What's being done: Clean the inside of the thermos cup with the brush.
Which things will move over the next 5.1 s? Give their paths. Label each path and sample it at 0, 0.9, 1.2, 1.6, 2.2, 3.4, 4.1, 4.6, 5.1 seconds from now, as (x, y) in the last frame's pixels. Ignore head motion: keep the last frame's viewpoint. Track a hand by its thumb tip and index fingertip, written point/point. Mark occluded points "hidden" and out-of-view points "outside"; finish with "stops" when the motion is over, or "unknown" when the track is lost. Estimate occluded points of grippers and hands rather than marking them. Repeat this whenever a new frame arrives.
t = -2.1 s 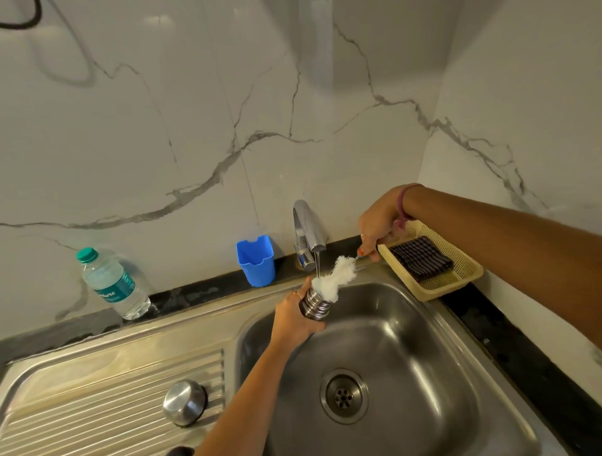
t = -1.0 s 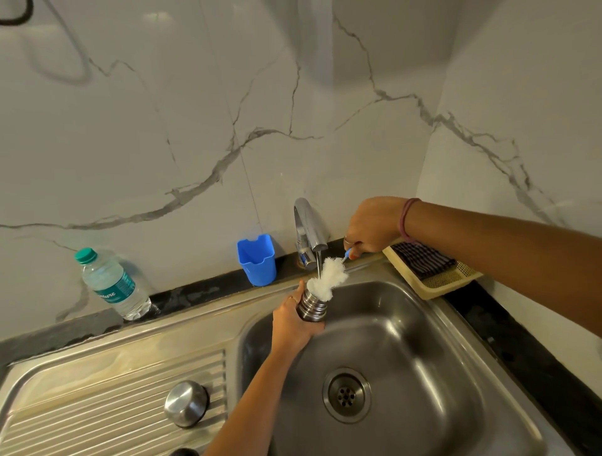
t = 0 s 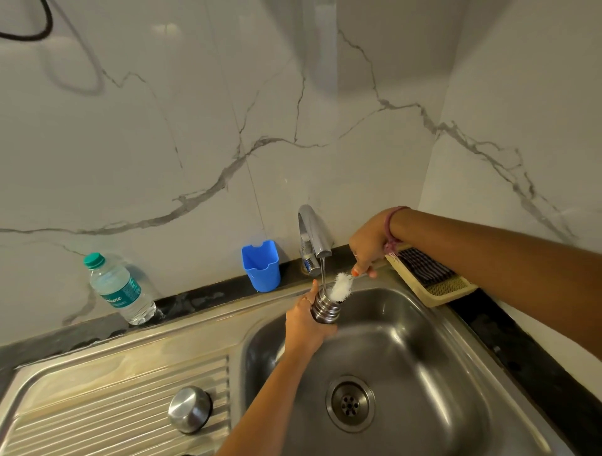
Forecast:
stainless steel thermos: (322, 316) (313, 320) (313, 327) (310, 328) (313, 327) (316, 329) (315, 329) (311, 331) (320, 352)
blue and white bottle brush: (340, 287) (334, 277) (336, 284) (333, 286) (334, 287) (343, 285) (341, 284) (336, 287) (348, 307)
left hand: (340, 326)/(317, 284) (336, 318)/(312, 269) (335, 327)/(315, 279) (332, 332)/(318, 281) (334, 333)/(316, 283) (339, 334)/(318, 283) (336, 334)/(314, 283) (333, 336)/(309, 286) (341, 360)/(324, 304)
right hand: (352, 274)/(373, 276) (336, 248)/(353, 247) (339, 257)/(350, 262) (343, 261)/(340, 258) (343, 261)/(341, 259) (361, 216)/(355, 232) unknown

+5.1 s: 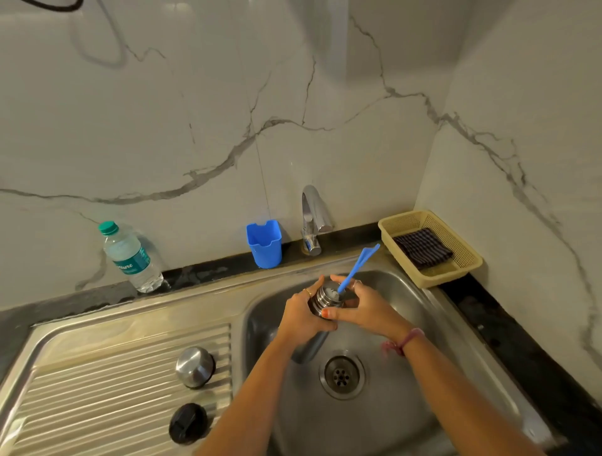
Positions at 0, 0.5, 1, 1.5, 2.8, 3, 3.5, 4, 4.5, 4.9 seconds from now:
stainless steel thermos: (317, 322) (319, 339) (305, 335) (301, 323) (308, 324) (298, 325) (297, 323) (298, 328) (301, 331) (309, 328)
blue and white bottle brush: (345, 282) (343, 293) (342, 288) (360, 315) (373, 353) (364, 354) (359, 360) (358, 358) (362, 357) (374, 372)
left hand: (336, 330)/(323, 279) (338, 350)/(303, 288) (283, 337)/(309, 348) (291, 310)/(287, 323) (291, 302)/(275, 318) (285, 302)/(274, 316) (282, 300)/(270, 312) (285, 304)/(274, 316) (287, 308)/(278, 321) (294, 305)/(291, 314)
right hand: (323, 317)/(330, 279) (313, 322)/(327, 292) (307, 314)/(325, 289) (367, 336)/(351, 299) (404, 362)/(384, 328) (399, 367)/(395, 356) (398, 376)/(399, 388) (393, 368)/(397, 386) (413, 376)/(384, 340) (394, 373)/(385, 390)

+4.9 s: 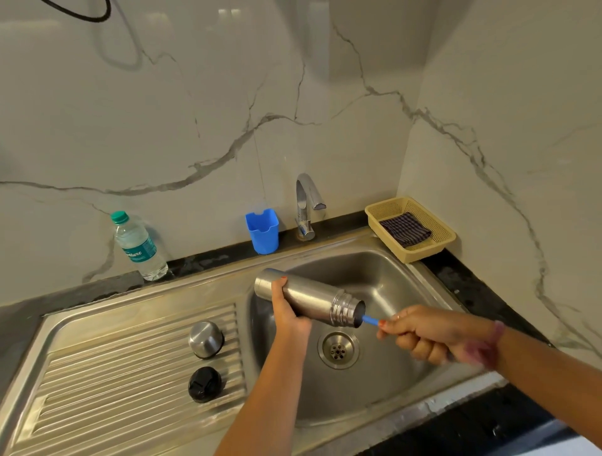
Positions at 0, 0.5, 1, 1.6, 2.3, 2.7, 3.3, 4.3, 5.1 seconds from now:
blue and white bottle brush: (367, 320) (372, 323) (381, 315) (385, 303) (366, 309) (371, 316) (365, 303) (363, 301) (360, 306)
left hand: (295, 275)/(291, 288) (299, 274)/(299, 288) (307, 272)/(304, 286) (316, 278)/(311, 291) (302, 276)/(300, 293) (309, 283)/(307, 294) (305, 287)/(302, 298) (304, 283)/(301, 299) (303, 283)/(301, 296)
right hand: (383, 318)/(377, 334) (388, 322)/(384, 344) (395, 316)/(390, 327) (400, 302)/(406, 316) (375, 307)/(375, 303) (376, 316)/(382, 336) (395, 302)/(393, 299) (438, 317)/(401, 291) (401, 320)/(376, 299)

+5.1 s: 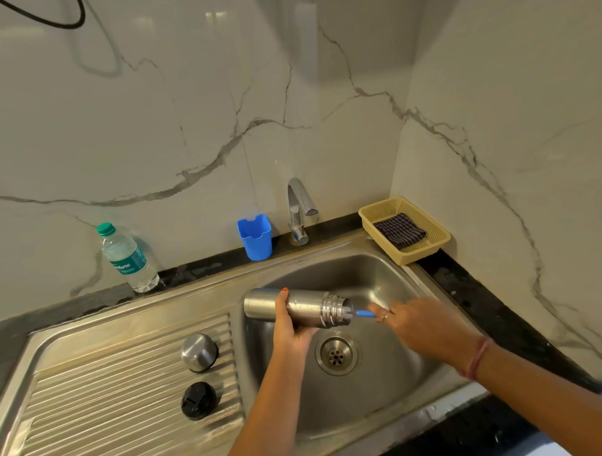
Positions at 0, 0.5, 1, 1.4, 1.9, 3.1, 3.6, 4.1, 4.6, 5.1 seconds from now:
stainless steel thermos: (297, 307) (307, 296) (304, 294) (304, 298) (306, 303) (304, 311) (304, 321) (308, 321) (308, 316) (302, 318)
blue and white bottle brush: (357, 313) (369, 305) (371, 306) (365, 318) (364, 325) (365, 323) (364, 337) (366, 334) (369, 330) (364, 334)
left hand: (297, 290)/(296, 304) (303, 287)/(305, 293) (300, 285)/(296, 294) (301, 283)/(298, 293) (306, 289)/(305, 299) (304, 296)/(308, 305) (306, 306)/(309, 318) (310, 304)/(314, 318) (311, 302)/(315, 314) (306, 304)/(308, 316)
right hand: (398, 326)/(372, 306) (385, 302)/(386, 313) (392, 305)/(391, 321) (381, 312)/(381, 333) (379, 319)/(375, 334) (384, 328)/(373, 315) (380, 339)/(371, 326) (385, 333)/(371, 322) (378, 326)/(381, 344) (373, 334)/(379, 352)

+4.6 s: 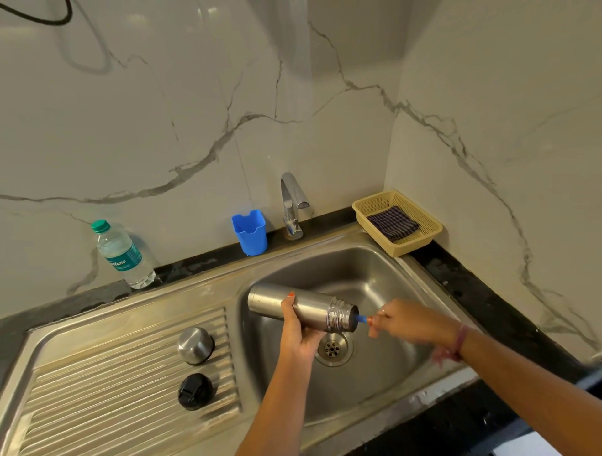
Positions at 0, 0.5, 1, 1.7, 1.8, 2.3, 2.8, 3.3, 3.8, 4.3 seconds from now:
stainless steel thermos: (302, 307) (296, 310) (296, 307) (284, 307) (286, 307) (284, 305) (292, 301) (281, 289) (277, 282) (279, 284)
blue and white bottle brush: (360, 319) (356, 324) (355, 322) (352, 320) (353, 319) (352, 309) (355, 299) (362, 292) (377, 284) (380, 283)
left hand: (304, 293)/(308, 305) (299, 296)/(302, 307) (297, 293)/(298, 303) (287, 293)/(288, 303) (290, 293)/(292, 304) (286, 289)/(286, 303) (288, 277)/(279, 301) (278, 273)/(268, 293) (274, 265)/(267, 286) (276, 266)/(268, 287)
right hand: (369, 315)/(373, 332) (365, 323)/(370, 341) (367, 322)/(367, 335) (383, 320)/(387, 344) (380, 319)/(385, 341) (386, 316)/(372, 294) (452, 323)/(410, 297) (404, 288)/(393, 275) (429, 289)/(423, 278) (436, 291)/(412, 267)

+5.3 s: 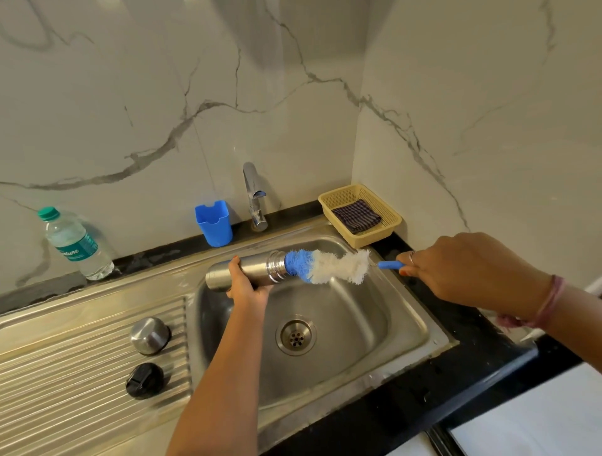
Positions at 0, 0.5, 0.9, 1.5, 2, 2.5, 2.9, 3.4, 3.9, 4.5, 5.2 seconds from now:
stainless steel thermos: (247, 271) (250, 272) (242, 279) (237, 284) (241, 288) (236, 283) (243, 281) (248, 287) (245, 297) (247, 281) (266, 260)
blue and white bottle brush: (348, 266) (356, 270) (389, 250) (362, 260) (351, 272) (350, 275) (350, 277) (349, 279) (346, 281) (336, 266) (341, 256)
left hand: (243, 253)/(237, 276) (248, 255)/(243, 275) (236, 261)/(231, 280) (238, 272)/(236, 288) (248, 276)/(236, 288) (250, 275)/(220, 280) (270, 289)/(234, 269) (273, 300)/(238, 274) (268, 304)/(234, 283) (264, 294)/(236, 267) (283, 272)/(257, 223)
right hand: (402, 266)/(398, 257) (413, 269)/(424, 272) (449, 249)/(441, 242) (402, 280)/(401, 274) (387, 302)/(388, 299) (384, 306)/(387, 302) (383, 307)/(386, 304) (384, 309)/(386, 310) (377, 317)/(379, 307) (369, 300)/(369, 288) (366, 292)/(367, 282)

